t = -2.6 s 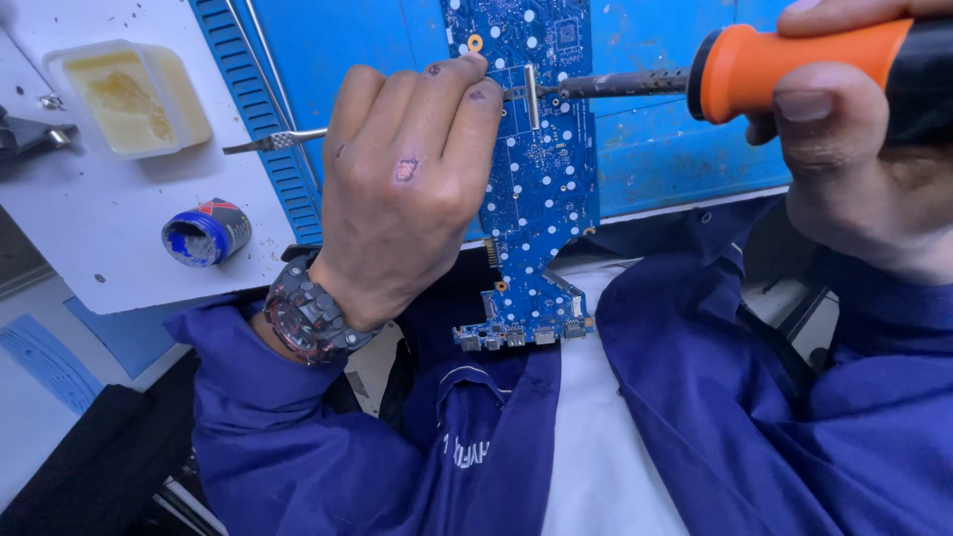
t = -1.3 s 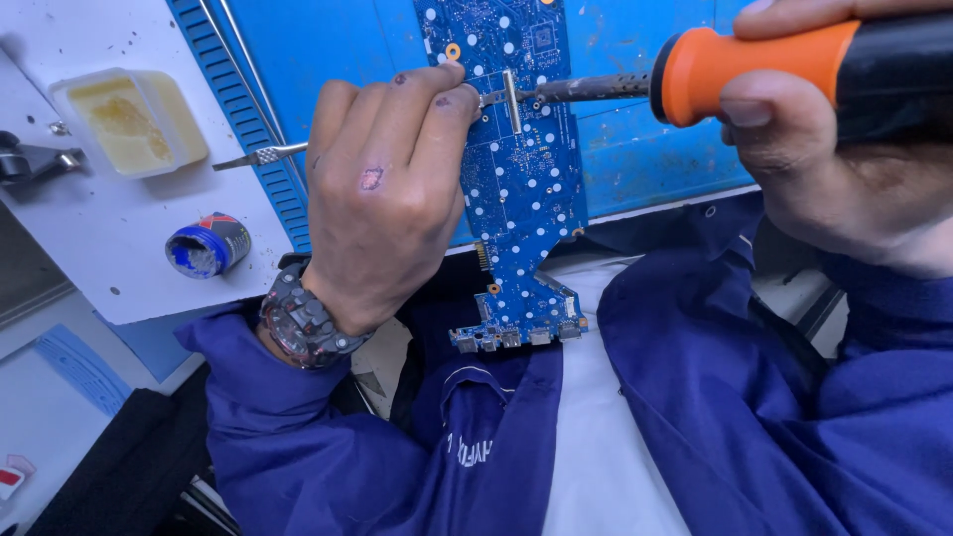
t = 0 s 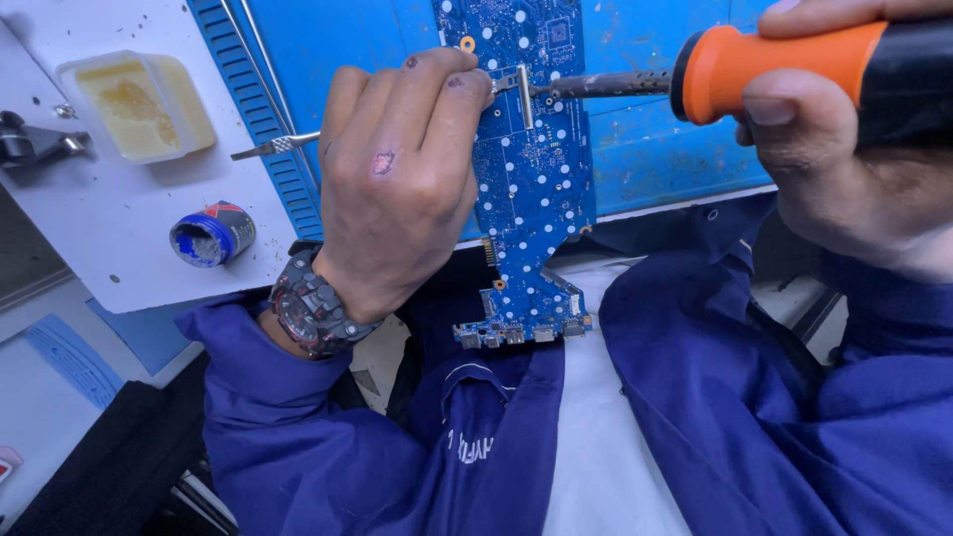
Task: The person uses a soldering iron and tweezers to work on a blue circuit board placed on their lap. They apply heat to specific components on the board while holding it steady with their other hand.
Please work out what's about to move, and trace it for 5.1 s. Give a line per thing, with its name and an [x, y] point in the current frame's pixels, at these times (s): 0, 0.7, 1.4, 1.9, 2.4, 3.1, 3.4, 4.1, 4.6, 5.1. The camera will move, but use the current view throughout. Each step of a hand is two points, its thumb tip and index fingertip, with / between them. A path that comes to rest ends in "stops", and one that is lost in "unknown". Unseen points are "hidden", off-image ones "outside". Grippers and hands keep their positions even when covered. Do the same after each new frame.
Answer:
orange and black soldering iron: [756, 69] [760, 65] [760, 64] [760, 72] [762, 82] [764, 54] [759, 56] [760, 57] [764, 51] [766, 61]
left hand: [478, 72]/[479, 81] [478, 82]/[481, 96] stops
right hand: [779, 64]/[783, 41] [778, 64]/[789, 39] [775, 67]/[782, 34] [792, 83]/[787, 30] [793, 83]/[787, 36] [780, 58]/[777, 36] [774, 53]/[773, 28] [786, 50]/[773, 30] [793, 46]/[780, 25] [782, 64]/[786, 22]

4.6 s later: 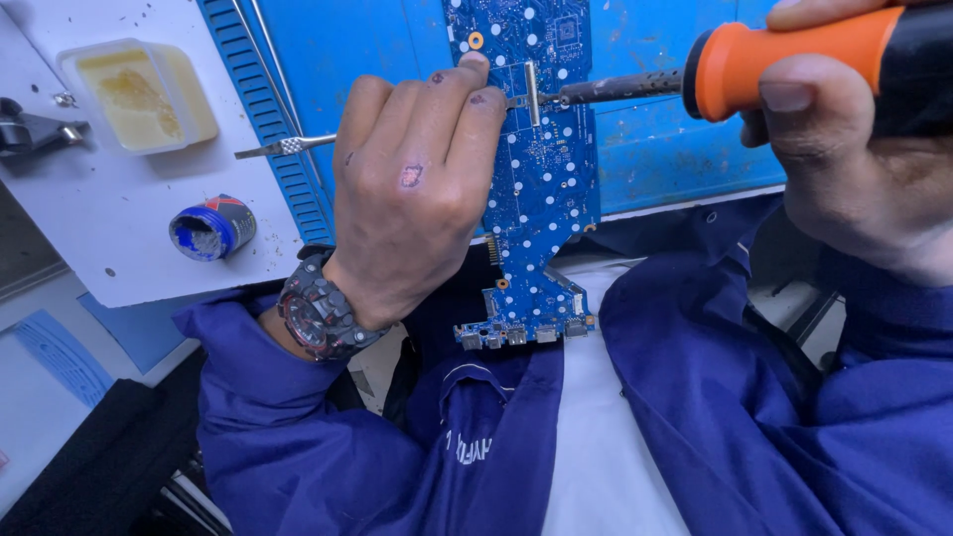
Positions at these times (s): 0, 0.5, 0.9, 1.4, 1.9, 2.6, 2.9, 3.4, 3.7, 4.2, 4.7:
orange and black soldering iron: [768, 57] [771, 67] [854, 56] [855, 58] [841, 63] [832, 65] [825, 66] [817, 65] [807, 61] [798, 62] [793, 65]
left hand: [484, 66]/[490, 100] [491, 76]/[494, 100] [492, 83]/[489, 106] [489, 88]/[488, 109] [493, 89]/[488, 111] [495, 92]/[497, 98] [487, 80]/[492, 90] stops
right hand: [798, 52]/[783, 32] [788, 69]/[791, 28] [765, 73]/[801, 29] [765, 75]/[801, 30] [766, 77]/[802, 29] [768, 72]/[806, 36] [768, 76]/[804, 40] [773, 74]/[809, 24] [780, 65]/[809, 30] [782, 71]/[800, 27] [784, 66]/[799, 29]

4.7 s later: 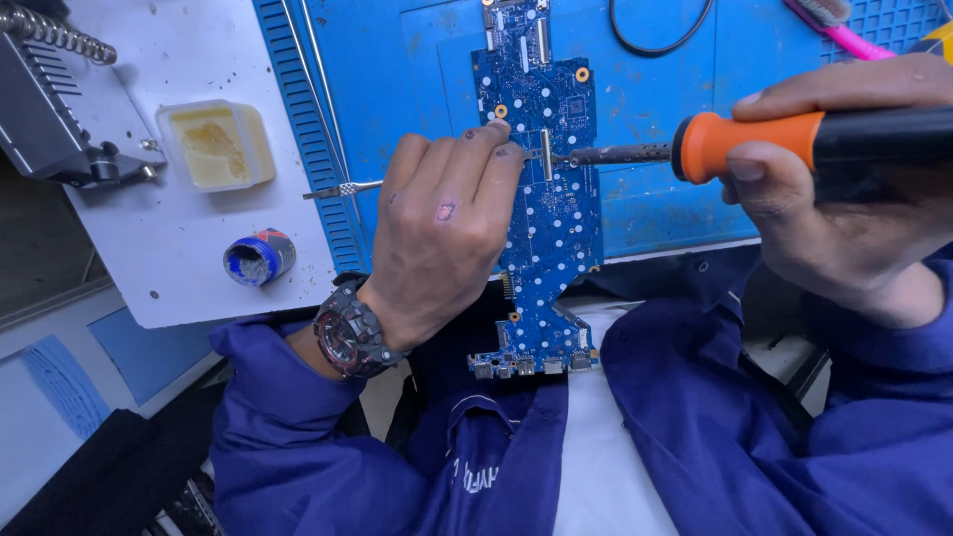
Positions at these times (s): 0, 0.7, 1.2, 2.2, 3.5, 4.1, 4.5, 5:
right hand: [748, 141]/[760, 113] [757, 139]/[757, 100] [768, 132]/[765, 96] [778, 144]/[765, 100] [776, 138]/[766, 100] [787, 142]/[775, 98] [766, 142]/[765, 107] [754, 144]/[759, 106]

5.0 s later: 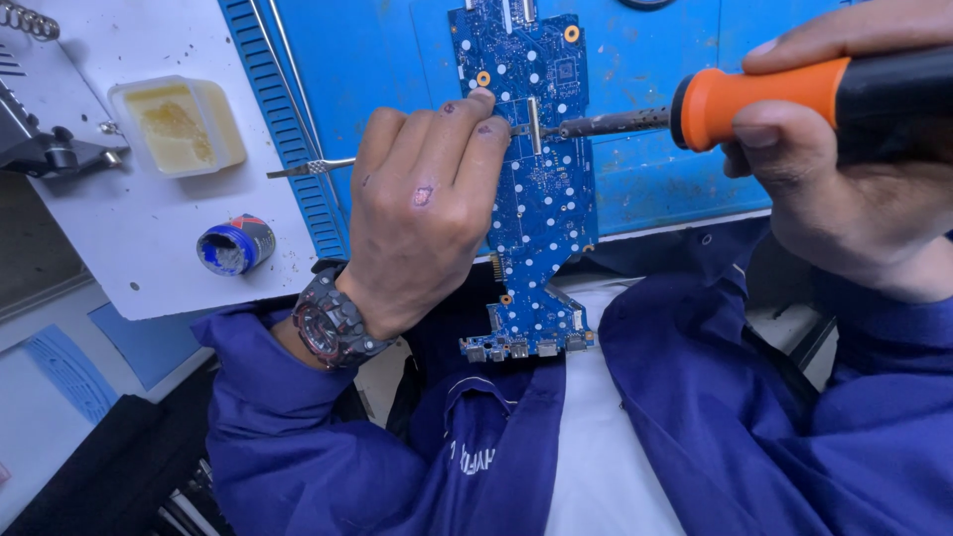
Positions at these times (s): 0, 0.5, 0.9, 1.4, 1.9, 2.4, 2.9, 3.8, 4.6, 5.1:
right hand: [764, 103]/[771, 59] [772, 100]/[776, 58] [783, 96]/[777, 57] [775, 100]/[776, 61] [768, 109]/[773, 64] [773, 101]/[779, 59] [758, 98]/[770, 56] [764, 103]/[776, 56] stops

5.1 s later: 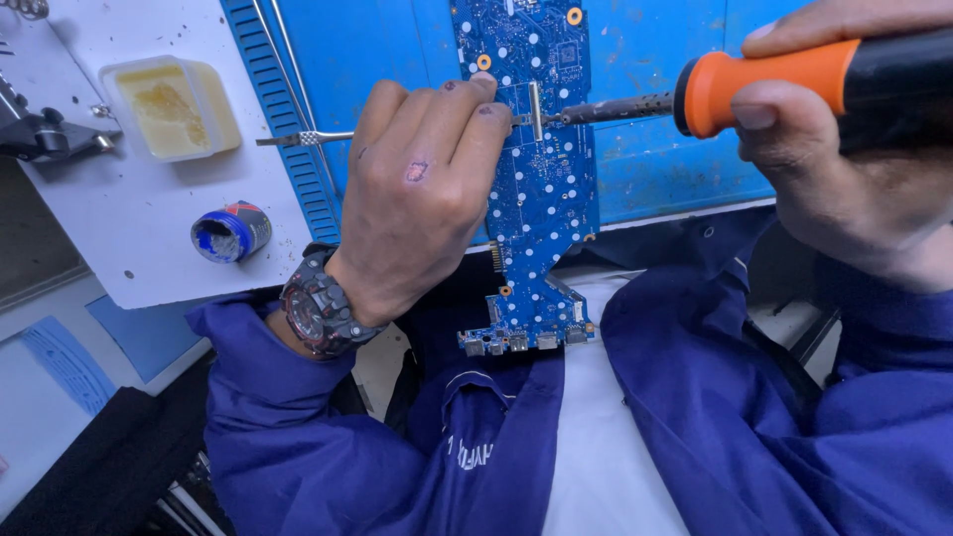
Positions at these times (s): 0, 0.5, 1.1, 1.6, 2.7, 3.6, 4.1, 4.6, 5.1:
orange and black soldering iron: [756, 79] [765, 80] [765, 85] [754, 93] [752, 96] [759, 92] [757, 90] [773, 80] [780, 92]
left hand: [497, 94]/[494, 118] [496, 95]/[496, 118] [491, 95]/[494, 118] [490, 91]/[487, 128] [467, 101]/[476, 166] [478, 93]/[476, 153] [471, 97]/[476, 155] stops
right hand: [765, 87]/[773, 45] [785, 89]/[783, 41] [788, 93]/[781, 43] [756, 101]/[768, 55] [769, 94]/[773, 48] [784, 96]/[791, 44] [792, 86]/[786, 38] [809, 74]/[802, 29] [816, 99]/[814, 47]

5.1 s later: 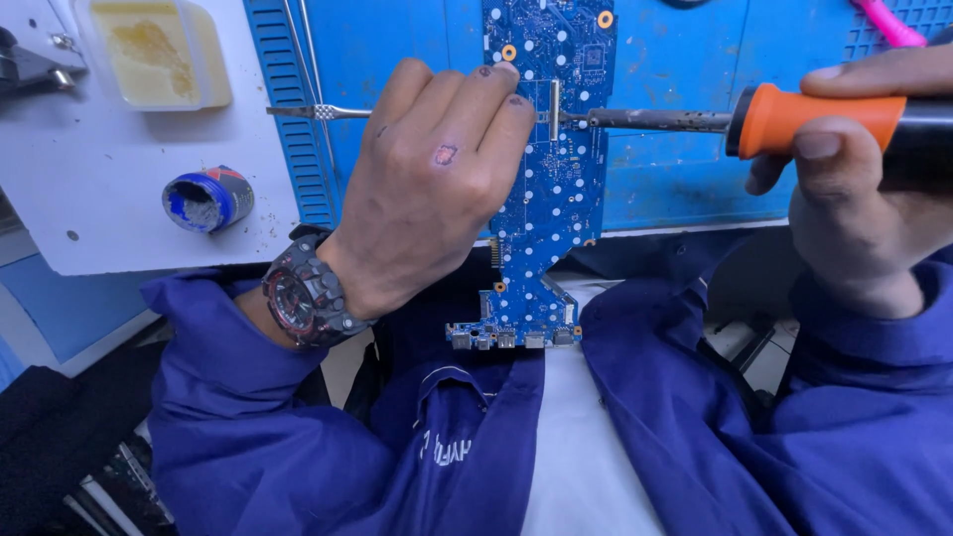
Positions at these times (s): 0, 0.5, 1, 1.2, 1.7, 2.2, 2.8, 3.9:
right hand: [830, 129]/[825, 82] [829, 119]/[812, 75] [842, 126]/[811, 79] [835, 125]/[808, 78] [820, 123]/[807, 76] [826, 120]/[809, 76] [831, 126]/[807, 83] [824, 121]/[801, 79]

